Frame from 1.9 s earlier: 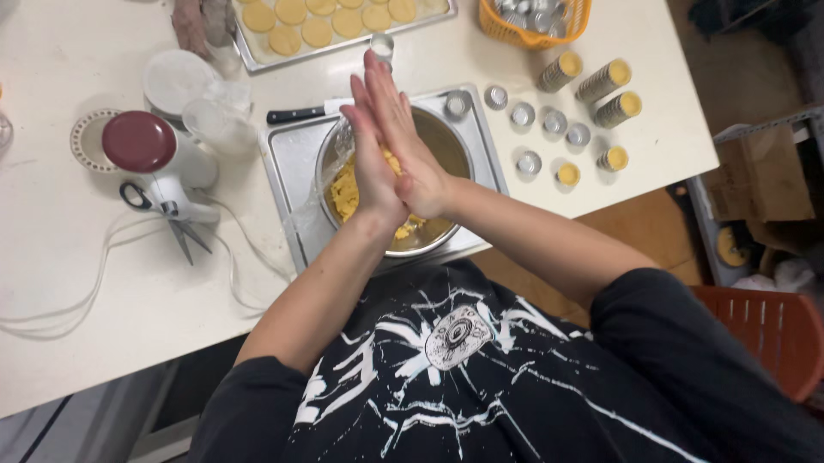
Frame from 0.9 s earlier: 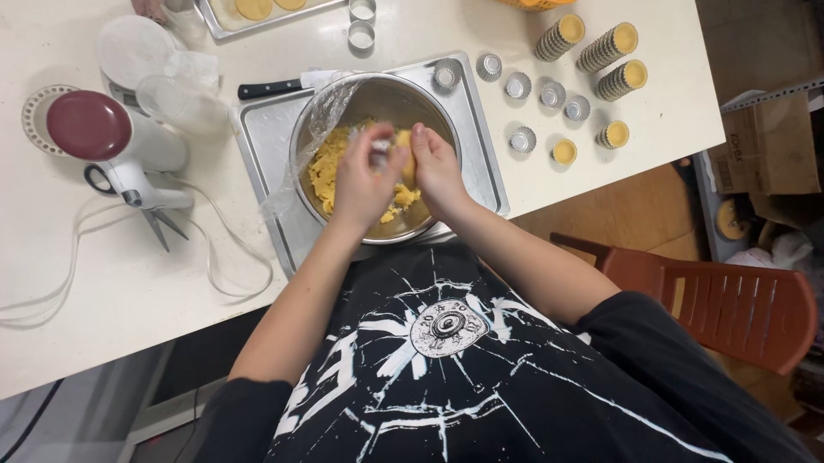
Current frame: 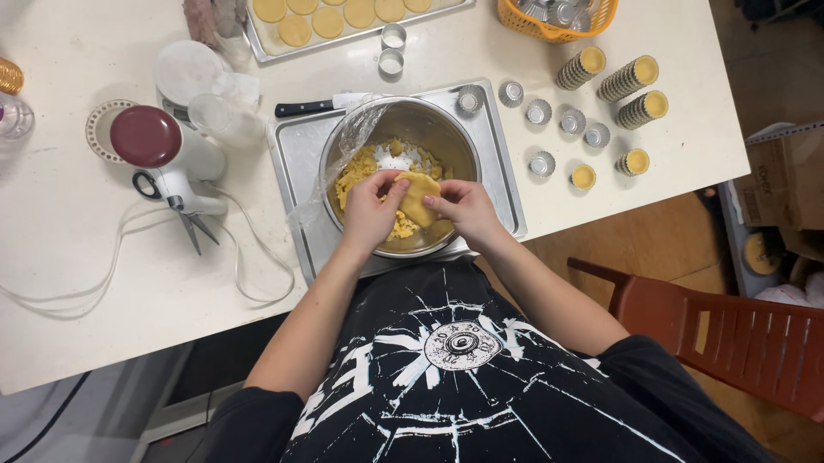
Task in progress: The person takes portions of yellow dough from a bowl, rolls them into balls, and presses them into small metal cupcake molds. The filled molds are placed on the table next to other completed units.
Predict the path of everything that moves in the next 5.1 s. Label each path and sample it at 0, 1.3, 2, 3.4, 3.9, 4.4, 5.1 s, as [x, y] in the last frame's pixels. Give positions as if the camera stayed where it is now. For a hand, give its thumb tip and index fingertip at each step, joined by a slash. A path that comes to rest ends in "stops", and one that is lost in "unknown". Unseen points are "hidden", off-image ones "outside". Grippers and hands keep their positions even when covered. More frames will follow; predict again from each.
piece of yellow dough: [417, 197] [469, 207] [535, 221] [424, 210] [406, 208] [400, 200] [396, 202]
small fluted metal mold: [542, 163] [542, 163] [544, 200] hidden hidden hidden hidden
left hand: [407, 182]/[406, 174] [472, 212]/[465, 190] [508, 208]/[505, 203] [417, 217]/[419, 209] [400, 214]/[398, 199] [389, 202]/[388, 186] [394, 199]/[390, 198]
right hand: [426, 200]/[423, 196] [476, 205]/[469, 197] [545, 215]/[543, 207] [425, 211]/[420, 208] [407, 212]/[400, 203] [405, 204]/[398, 201] [409, 197]/[404, 184]

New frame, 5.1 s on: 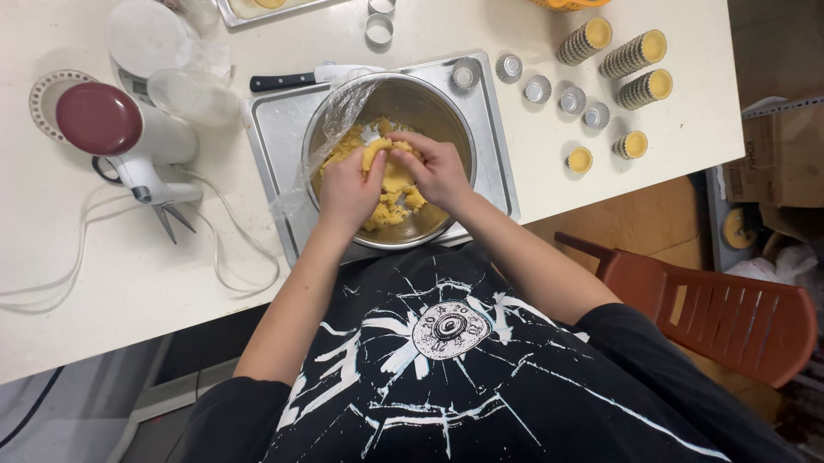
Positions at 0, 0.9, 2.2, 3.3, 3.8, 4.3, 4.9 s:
piece of yellow dough: [386, 156] [404, 168] [405, 161] [407, 144] [403, 156] [403, 147] [400, 140]
left hand: [384, 151]/[380, 151] [395, 156]/[383, 138] [396, 152]/[392, 144] [399, 150]/[401, 143] [397, 160]/[391, 161] [397, 155]/[391, 138] [395, 152]/[389, 141]
right hand: [399, 150]/[395, 137] [414, 165]/[407, 169] [415, 164]/[412, 155] [408, 145]/[402, 154] [404, 158]/[395, 152] [405, 146]/[398, 147] [402, 136]/[399, 138]

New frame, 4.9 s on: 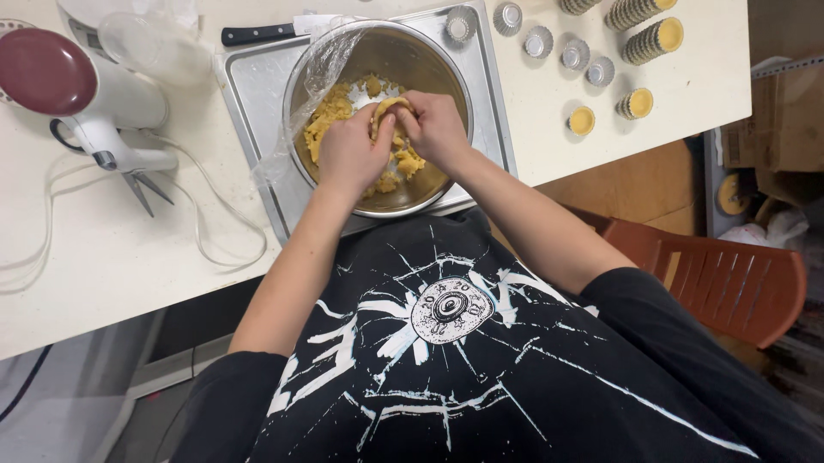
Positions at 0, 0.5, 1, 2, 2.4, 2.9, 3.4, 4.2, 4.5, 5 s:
piece of yellow dough: [391, 111] [389, 115] [389, 114] [399, 128] [399, 127] [392, 126] [402, 126] [407, 138] [405, 147] [401, 138]
left hand: [387, 124]/[380, 113] [380, 121]/[374, 113] [379, 114]/[376, 108] [393, 137]/[391, 124] [393, 137]/[393, 122] [385, 122]/[395, 131] [379, 122]/[394, 112] [374, 137]/[369, 136] [379, 126]/[384, 142] [394, 139]/[389, 135]
right hand: [393, 107]/[391, 108] [390, 108]/[383, 114] [393, 112]/[385, 118] [407, 128]/[400, 123] [403, 130]/[394, 126] [413, 116]/[396, 116] [402, 119]/[394, 136] [405, 143]/[391, 130] [400, 140]/[392, 140] [401, 138]/[395, 126]

